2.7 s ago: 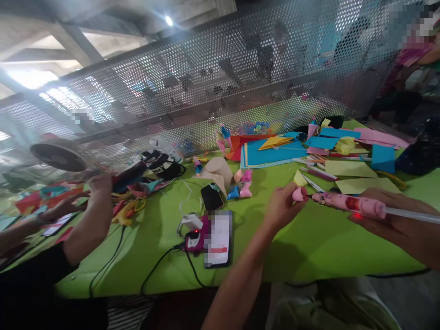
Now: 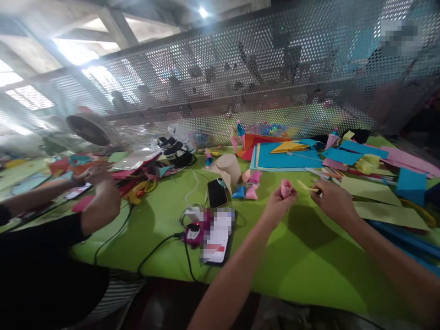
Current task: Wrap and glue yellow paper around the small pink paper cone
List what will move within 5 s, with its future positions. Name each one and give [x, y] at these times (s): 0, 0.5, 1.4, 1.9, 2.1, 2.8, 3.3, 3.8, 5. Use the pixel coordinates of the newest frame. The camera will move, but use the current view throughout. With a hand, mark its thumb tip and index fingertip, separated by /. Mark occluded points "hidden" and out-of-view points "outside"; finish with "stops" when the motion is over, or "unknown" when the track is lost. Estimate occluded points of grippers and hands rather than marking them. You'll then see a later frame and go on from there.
small pink paper cone: [286, 189] [291, 191] [300, 201] [302, 202] [302, 203] [303, 205] [304, 206] [309, 203] [307, 202]
folded yellow paper piece: [306, 187] [302, 186] [315, 189] [324, 186] [323, 189] [317, 195] [316, 195] [320, 191] [317, 190]
left hand: [300, 193]/[296, 194] [308, 195]/[301, 196] [320, 207]/[308, 202] [321, 209]/[308, 203] [318, 209]/[308, 203] [322, 213]/[313, 204] [320, 212]/[312, 206] [322, 207]/[308, 201] [317, 202]/[311, 204]
right hand: [312, 191]/[314, 194] [307, 197]/[306, 198] [311, 197]/[311, 194] [323, 195]/[320, 187] [320, 197]/[317, 189] [318, 200]/[315, 198] [317, 201]/[315, 202] [320, 198]/[316, 194] [321, 200]/[315, 185]

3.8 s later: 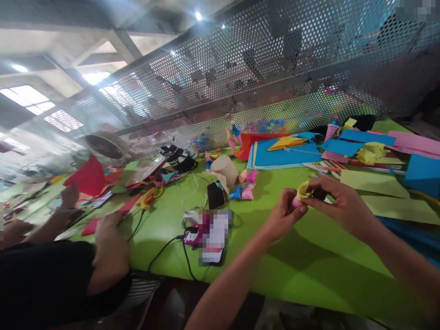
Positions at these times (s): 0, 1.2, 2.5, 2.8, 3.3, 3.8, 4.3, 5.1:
left hand: [309, 207]/[299, 199] [303, 201]/[302, 203] [306, 203]/[304, 197] [298, 196]/[299, 197] [300, 201]/[299, 197] [301, 207]/[300, 202] [294, 203]/[300, 208] [301, 205]/[297, 206]
right hand: [302, 198]/[303, 193] [305, 199]/[301, 184] [303, 202]/[302, 193] [308, 194]/[304, 185] [307, 201]/[302, 204] [307, 205]/[297, 205] [310, 204]/[301, 203] [306, 209]/[300, 212]

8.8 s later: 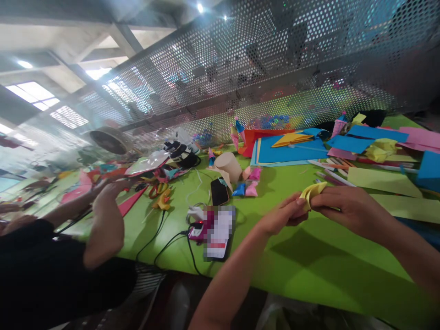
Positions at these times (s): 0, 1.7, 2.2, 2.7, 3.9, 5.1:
right hand: [316, 206]/[311, 211] [307, 208]/[310, 211] [316, 203]/[312, 205] [312, 202]/[309, 203] [314, 206]/[301, 202] [316, 205]/[309, 205]

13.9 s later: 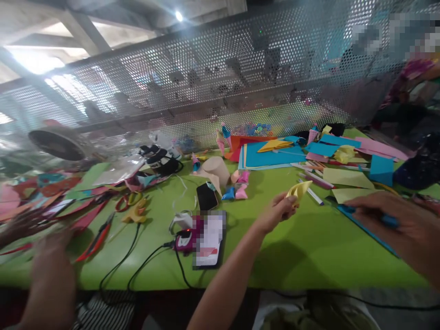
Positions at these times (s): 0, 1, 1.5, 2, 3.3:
folded yellow paper piece: [299, 191] [299, 190] [300, 191] [304, 193] [285, 182]
left hand: [298, 196]/[299, 197] [299, 194]/[299, 202] [300, 196]/[303, 203] [302, 198]/[305, 200] [299, 200]/[289, 192]
right hand: [358, 216]/[351, 206] [299, 206]/[297, 208] [300, 204]/[301, 210] unknown

